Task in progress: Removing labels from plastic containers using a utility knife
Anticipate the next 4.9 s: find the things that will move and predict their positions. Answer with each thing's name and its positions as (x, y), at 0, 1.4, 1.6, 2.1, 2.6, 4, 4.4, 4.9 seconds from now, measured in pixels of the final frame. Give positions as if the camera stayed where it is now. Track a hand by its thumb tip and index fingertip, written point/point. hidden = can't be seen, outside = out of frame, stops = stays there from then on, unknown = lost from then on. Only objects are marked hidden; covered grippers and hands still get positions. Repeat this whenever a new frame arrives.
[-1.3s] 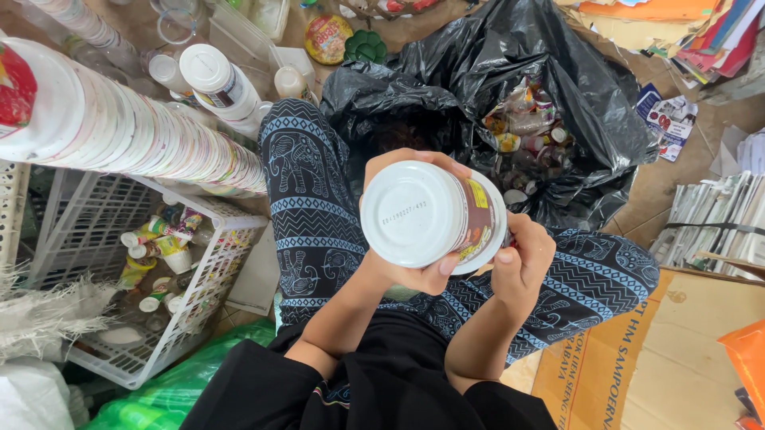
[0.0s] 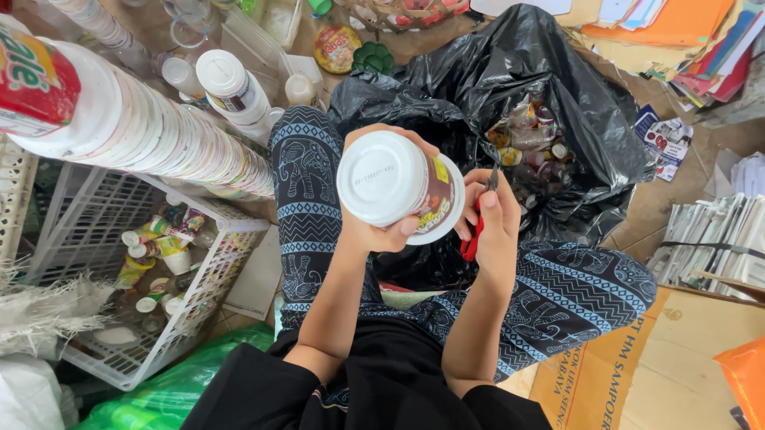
white cup with brown label: (402, 186) (491, 163) (502, 161) (479, 165) (448, 153) (469, 187) (464, 181) (411, 131)
red utility knife: (478, 223) (534, 228) (535, 229) (518, 229) (503, 222) (446, 246) (453, 238) (474, 175)
left hand: (425, 215)/(394, 131) (440, 156)/(428, 96) (438, 157)/(438, 112) (443, 158)/(456, 129) (422, 156)/(431, 121) (491, 230)/(456, 147) (486, 220)/(450, 141) (360, 114)/(425, 87)
right hand: (493, 191)/(466, 184) (531, 188)/(539, 194) (540, 190)/(548, 199) (521, 191)/(526, 196) (497, 186)/(487, 188) (475, 159)/(479, 156) (477, 172)/(474, 172) (471, 183)/(452, 187)

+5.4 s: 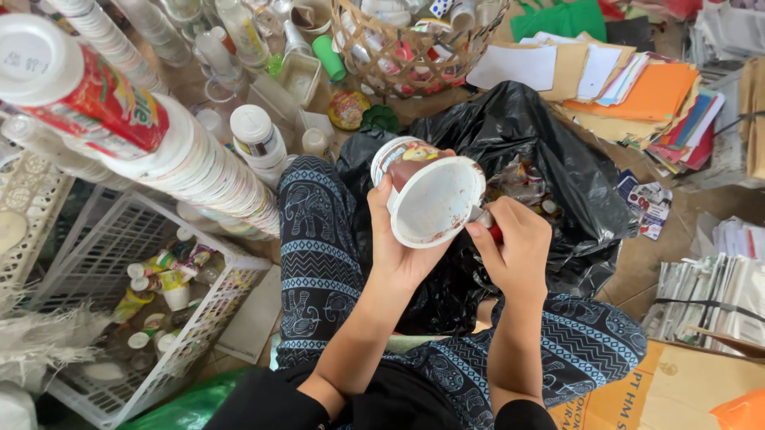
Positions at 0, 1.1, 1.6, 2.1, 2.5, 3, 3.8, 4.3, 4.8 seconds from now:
white cup with brown label: (427, 191) (411, 197) (397, 188) (349, 178) (265, 133) (221, 134) (215, 127) (223, 123) (213, 122)
red utility knife: (490, 227) (468, 240) (458, 237) (425, 222) (327, 213) (247, 121) (307, 147) (330, 138) (358, 161)
left hand: (386, 179)/(437, 155) (365, 186)/(414, 160) (352, 189)/(397, 158) (355, 194)/(310, 144) (289, 140)/(218, 114) (239, 120)/(187, 139) (243, 143)/(212, 119) (257, 137)/(225, 117) (246, 119)/(214, 114)
right hand: (467, 221)/(481, 221) (459, 237)/(464, 255) (471, 245)/(451, 242) (458, 193)/(426, 215) (339, 151)/(335, 178) (221, 129)/(221, 118) (291, 108)/(296, 112) (334, 96)/(315, 93) (357, 128)/(347, 106)

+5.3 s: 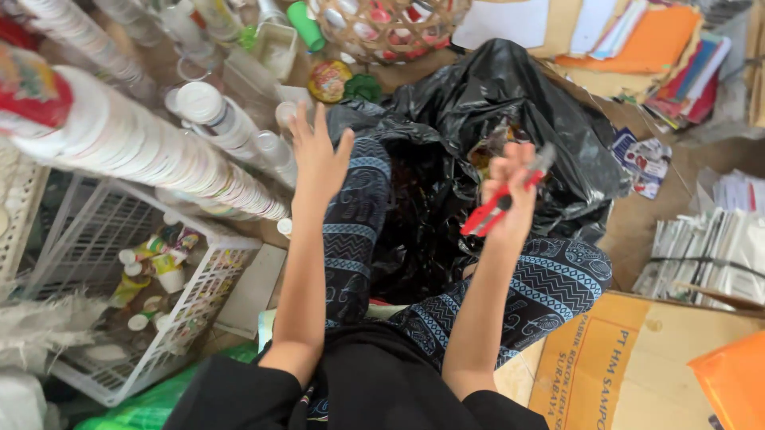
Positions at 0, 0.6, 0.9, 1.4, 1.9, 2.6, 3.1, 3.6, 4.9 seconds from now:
red utility knife: (504, 199) (535, 249) (505, 231) (526, 182) (573, 127) (508, 186) (506, 173) (513, 190) (499, 238)
white cup with yellow-green label: (502, 178) (502, 178) (502, 178) (510, 173) (515, 111) (462, 169) (461, 157) (460, 141) (430, 188)
left hand: (352, 135)/(321, 105) (461, 228)/(449, 209) (458, 219)/(445, 203) (454, 204)/(442, 186) (454, 103)/(483, 126) (456, 148)/(480, 152) (452, 148)/(429, 140) (470, 137)/(466, 125) (478, 224)/(385, 195)
right hand: (527, 171)/(530, 143) (543, 218)/(540, 217) (515, 205)/(517, 208) (525, 165)/(527, 170) (543, 106)/(550, 100) (464, 207)/(487, 190) (481, 174)/(497, 179) (484, 168)/(503, 187) (491, 247)/(480, 222)

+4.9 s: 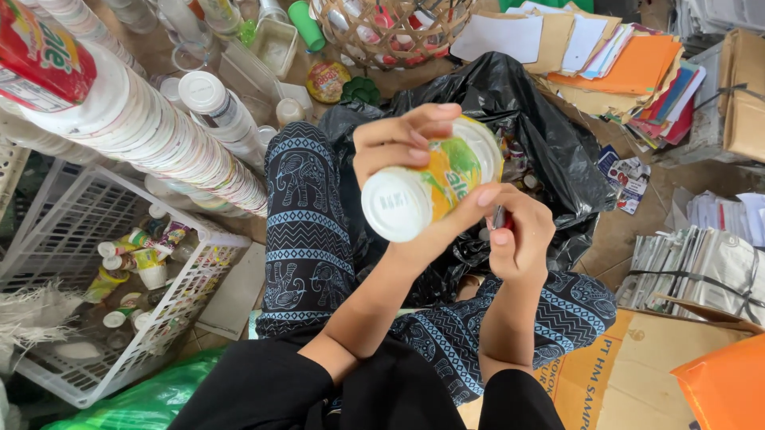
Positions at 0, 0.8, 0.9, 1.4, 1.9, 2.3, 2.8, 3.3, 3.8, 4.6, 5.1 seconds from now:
red utility knife: (501, 219) (497, 227) (496, 227) (505, 229) (520, 235) (527, 237) (529, 234) (517, 227) (516, 218) hidden hidden
white cup with yellow-green label: (433, 179) (414, 203) (416, 206) (423, 212) (427, 215) (441, 225) (448, 233) (439, 219) (444, 220) (446, 233) (456, 249)
left hand: (496, 184)/(418, 151) (433, 185)/(380, 183) (439, 192)/(384, 189) (445, 196)/(395, 192) (458, 209)/(406, 188) (481, 227)/(429, 195) (492, 230)/(445, 201) (475, 221)/(435, 172) (475, 227)/(430, 152) (474, 248)/(455, 171) (488, 271)/(489, 198)
right hand: (495, 224)/(483, 205) (474, 226)/(484, 206) (475, 225)/(483, 204) (483, 226)/(490, 209) (501, 244)/(504, 223) (522, 243)/(505, 210) (520, 241)/(504, 212) (513, 235)/(500, 219) (511, 226)/(505, 211) (518, 230)/(496, 228) (520, 229)/(494, 228)

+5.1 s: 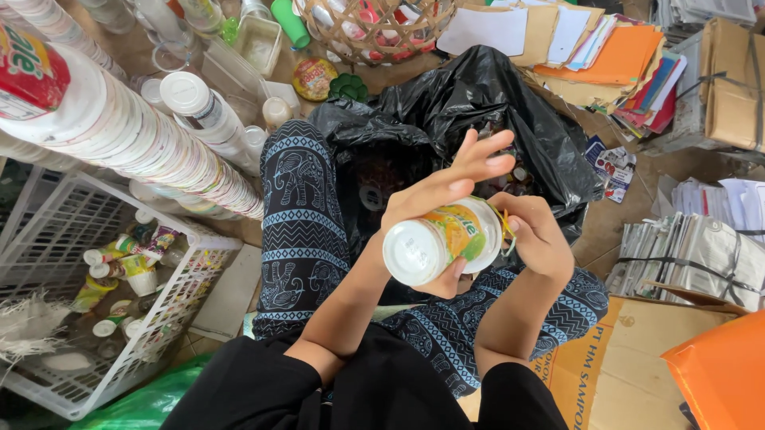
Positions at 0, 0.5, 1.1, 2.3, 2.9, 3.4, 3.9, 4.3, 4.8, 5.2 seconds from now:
red utility knife: hidden (499, 227) (502, 218) (497, 234) (492, 230) (482, 227) (471, 197) (464, 193) (463, 198) (467, 199)
white cup with yellow-green label: (442, 241) (435, 243) (432, 180) (421, 171) (416, 189) (411, 193) (404, 195) (411, 167) (411, 171) (404, 180)
left hand: (475, 262)/(472, 189) (453, 272)/(473, 190) (416, 208)/(389, 114) (448, 187)/(373, 102) (450, 205)/(365, 145) (452, 210)/(357, 177) (451, 206)/(369, 211) (448, 188)/(387, 166) (442, 188)/(370, 160) (434, 189)/(360, 172)
right hand: (506, 220)/(482, 220) (507, 228)/(481, 235) (492, 216)/(476, 210) (473, 241)/(484, 216) (464, 231)/(480, 210) (457, 225)/(479, 206) (449, 190)/(456, 172) (427, 201)/(438, 181) (439, 195)/(450, 174) (439, 198)/(454, 175)

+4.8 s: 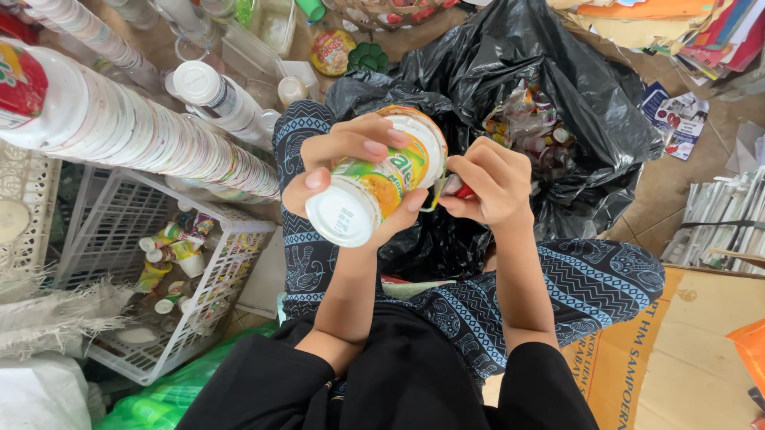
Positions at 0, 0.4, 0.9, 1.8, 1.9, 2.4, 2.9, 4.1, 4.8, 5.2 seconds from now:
red utility knife: (461, 189) (465, 190) (477, 195) (479, 212) (473, 217) (468, 219) (478, 207) (487, 216) (495, 220) (480, 230)
white cup with yellow-green label: (378, 177) (371, 188) (380, 194) (362, 195) (358, 195) (365, 202) (375, 200) (369, 224) (371, 230) (359, 229)
left hand: (421, 189)/(322, 174) (411, 192)/(314, 187) (416, 203)/(322, 169) (386, 203)/(286, 153) (374, 202)/(279, 159) (376, 199)/(285, 171) (392, 201)/(308, 167) (409, 230)/(336, 197) (412, 236)/(337, 203) (390, 237)/(312, 210)
right hand: (434, 188)/(446, 162) (434, 191)/(450, 164) (448, 197)/(461, 169) (454, 225)/(458, 190) (446, 227)/(450, 192) (444, 225)/(454, 193) (461, 210)/(462, 180) (466, 231)/(469, 196) (473, 236)/(476, 200) (464, 249)/(455, 215)

